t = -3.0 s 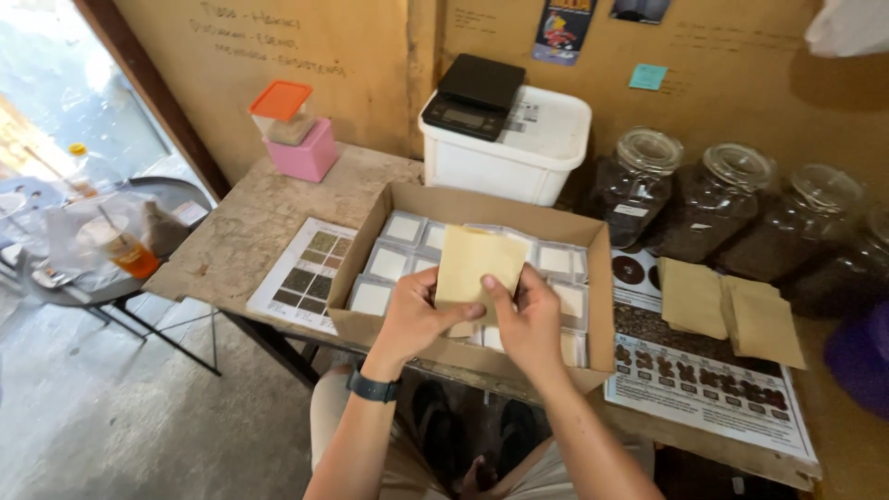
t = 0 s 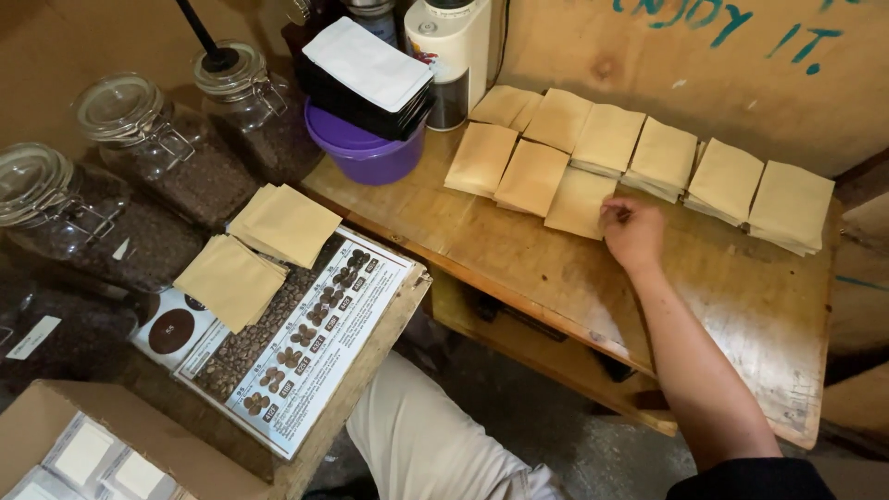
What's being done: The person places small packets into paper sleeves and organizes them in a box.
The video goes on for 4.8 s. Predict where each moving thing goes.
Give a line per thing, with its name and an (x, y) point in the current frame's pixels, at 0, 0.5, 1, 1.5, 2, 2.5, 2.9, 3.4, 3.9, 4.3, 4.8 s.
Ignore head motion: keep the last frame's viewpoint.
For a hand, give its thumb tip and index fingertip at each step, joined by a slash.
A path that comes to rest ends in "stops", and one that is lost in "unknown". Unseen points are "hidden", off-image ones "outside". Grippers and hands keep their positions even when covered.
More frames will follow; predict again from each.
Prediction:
tan paper sleeve: (231, 281) (231, 281) (231, 281) (231, 281) (231, 281) (222, 288) (188, 316) outside outside outside outside
right hand: (608, 209)/(605, 204) (568, 233)/(569, 214) (573, 221)/(579, 207) (352, 317)/(349, 307) (284, 306)/(247, 306) (266, 307)/(246, 310) (212, 314)/(212, 309) outside outside outside outside

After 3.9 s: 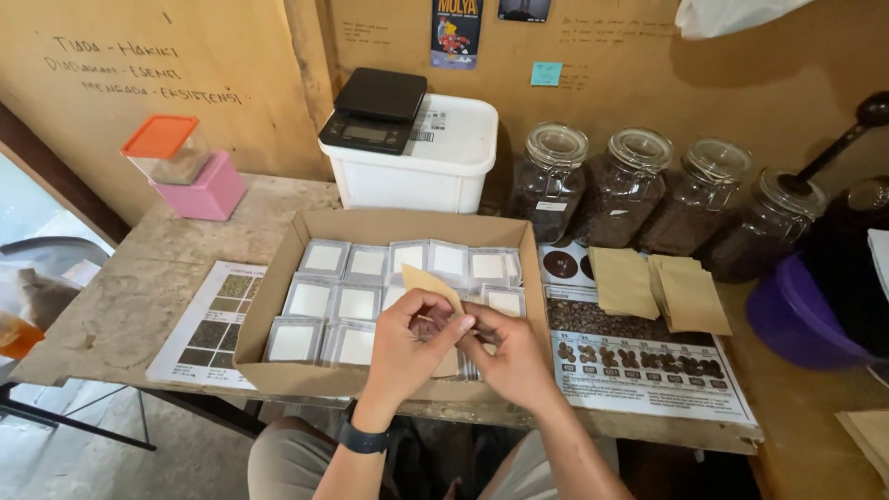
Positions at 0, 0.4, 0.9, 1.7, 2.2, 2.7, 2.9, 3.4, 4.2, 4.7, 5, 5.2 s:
tan paper sleeve: (433, 299) (434, 299) (441, 318) (434, 303) (423, 303) (425, 310) (432, 302) (428, 315) (437, 315) (412, 299) stops
left hand: (466, 321)/(451, 310) (460, 319)/(452, 316) (453, 320)/(447, 325) (457, 318)/(454, 324) (409, 302)/(384, 257) (416, 312)/(389, 257) (419, 313)/(396, 252) (414, 311)/(393, 254) (421, 315)/(406, 258) (381, 289)/(364, 262) (369, 285)/(359, 264) (368, 286)/(359, 264)
right hand: (458, 331)/(445, 300) (465, 328)/(450, 303) (472, 316)/(461, 311) (472, 318)/(461, 313) (471, 334)/(463, 340) (443, 339)/(448, 352) (444, 356)/(447, 331) (438, 370)/(446, 340) (430, 377)/(444, 352) (484, 327)/(471, 324) (498, 312)/(491, 301) (501, 330)/(495, 307)

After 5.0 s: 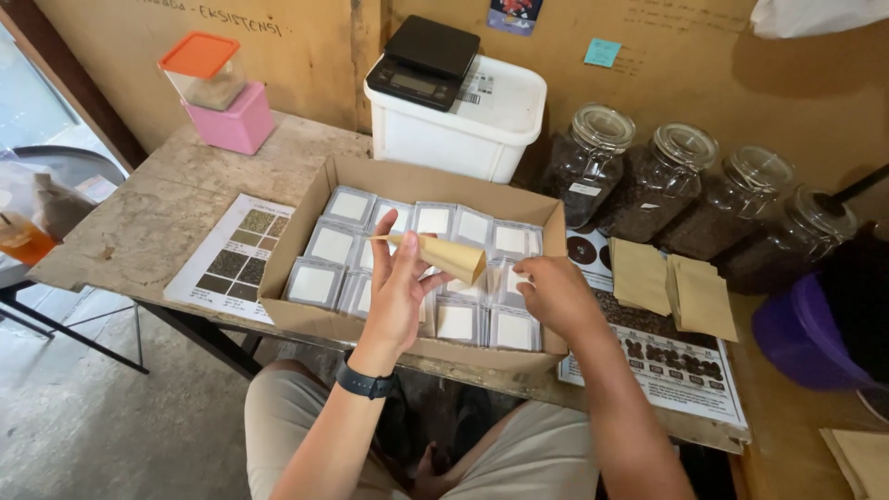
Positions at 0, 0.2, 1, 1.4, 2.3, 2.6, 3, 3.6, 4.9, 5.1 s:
tan paper sleeve: (439, 254) (439, 254) (434, 252) (434, 250) (434, 252) (437, 255) (434, 257) (434, 262) (449, 282) (451, 281)
small white square packet: (518, 282) (517, 280) (538, 241) (521, 275) (507, 285) (504, 288) (489, 288) (474, 290) hidden hidden
left hand: (408, 235)/(396, 214) (407, 235)/(395, 215) (399, 233)/(391, 219) (396, 233)/(392, 220) (399, 238)/(391, 219) (411, 242)/(399, 219) (399, 239)/(403, 221) (395, 243)/(401, 223) (421, 261)/(434, 245) (422, 261)/(437, 246)
right hand: (521, 285)/(514, 274) (520, 303)/(515, 280) (569, 248)/(560, 241) (521, 284)/(539, 278) (505, 286)/(518, 295) (500, 284)/(510, 292) (494, 282)/(491, 283) (494, 297)/(485, 290) (464, 315)/(461, 281) (467, 317)/(462, 279)

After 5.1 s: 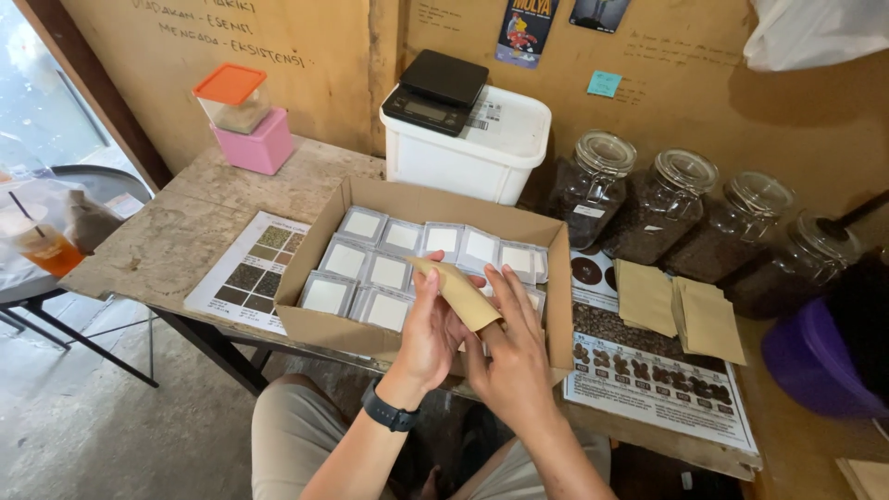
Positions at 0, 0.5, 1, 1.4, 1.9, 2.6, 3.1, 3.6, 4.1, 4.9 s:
tan paper sleeve: (458, 292) (471, 308) (475, 317) (477, 309) (477, 308) (471, 299) (468, 295) (471, 301) (481, 315) (476, 324)
left hand: (431, 271)/(445, 259) (463, 317)/(452, 275) (451, 308)/(466, 304) (467, 305)/(471, 302) (458, 305)/(477, 303) (473, 298)/(472, 293) (475, 303)/(472, 294) (475, 305)/(472, 297) (460, 312)/(469, 304) (469, 321)/(465, 317)
right hand: (473, 327)/(468, 289) (511, 322)/(504, 316) (505, 319)/(487, 309) (491, 310)/(487, 304) (491, 317)/(481, 301) (485, 312)/(482, 304) (488, 310)/(485, 307) (486, 315)/(479, 302) (502, 332)/(484, 304) (489, 329)/(482, 312)

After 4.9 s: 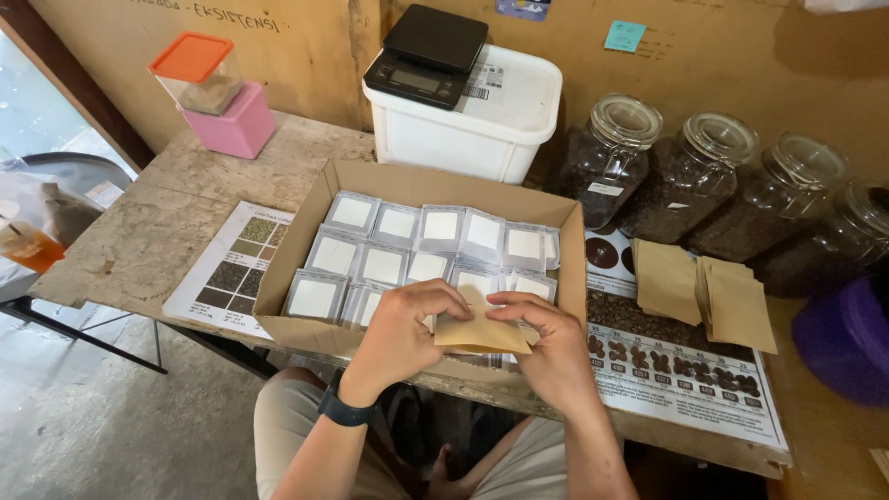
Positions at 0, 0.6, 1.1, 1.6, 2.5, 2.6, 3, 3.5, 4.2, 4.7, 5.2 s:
tan paper sleeve: (481, 332) (481, 320) (484, 313) (482, 315) (479, 312) (482, 315) (488, 324) (509, 325) (519, 315) (516, 316) (509, 309)
left hand: (472, 330)/(467, 328) (471, 317)/(471, 319) (464, 309)/(465, 311) (444, 313)/(466, 305) (463, 310)/(474, 305) (456, 310)/(477, 302) (456, 316)/(483, 307) (467, 313)/(482, 309) (481, 321)/(477, 317) (467, 318)/(465, 309) (467, 313)/(452, 313)
right hand: (495, 334)/(487, 318) (489, 326)/(484, 313) (504, 340)/(502, 324) (496, 353)/(496, 340) (501, 337)/(480, 315) (505, 337)/(483, 329) (527, 345)/(538, 362) (547, 337)/(534, 339) (588, 328)/(581, 322) (586, 321)/(585, 315) (608, 321)/(604, 314)

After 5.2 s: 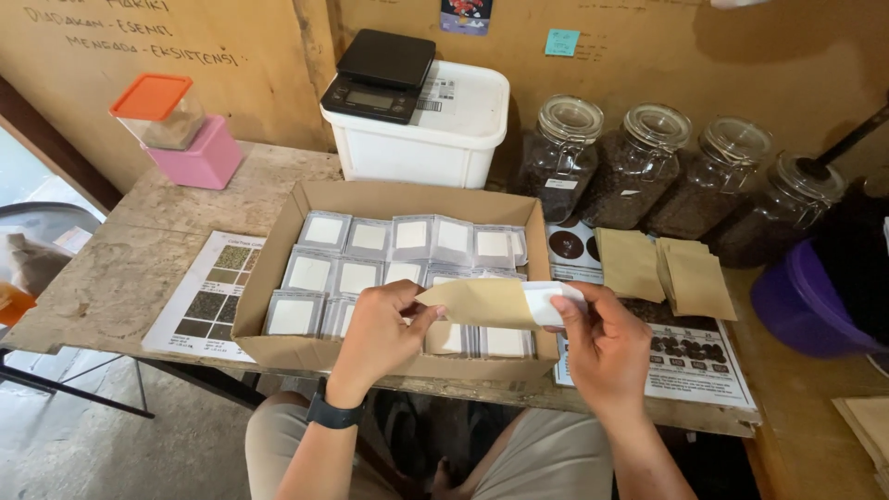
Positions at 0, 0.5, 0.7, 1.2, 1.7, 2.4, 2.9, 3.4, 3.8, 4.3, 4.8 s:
tan paper sleeve: (474, 303) (475, 307) (470, 296) (472, 301) (463, 295) (462, 314) (443, 307) (449, 306) stops
small white square packet: (550, 304) (554, 315) (544, 312) (549, 313) (520, 325) (501, 335) (478, 320) (465, 309) hidden hidden hidden
left hand: (436, 312)/(422, 314) (441, 307)/(407, 325) (440, 305)/(407, 324) (444, 307)/(410, 324) (438, 309)/(428, 300) (427, 308)/(453, 297) (426, 308)/(448, 300) (443, 307)/(458, 298) (431, 303)/(463, 295) stops
right hand: (561, 301)/(558, 296) (549, 316)/(546, 311) (538, 319)/(542, 304) (540, 315)/(543, 305) (539, 325)/(520, 320) (502, 334)/(501, 330) (491, 324)/(493, 314) (476, 310)/(470, 305) (475, 310)/(469, 303) (459, 332)/(454, 312) (445, 345)/(445, 320)

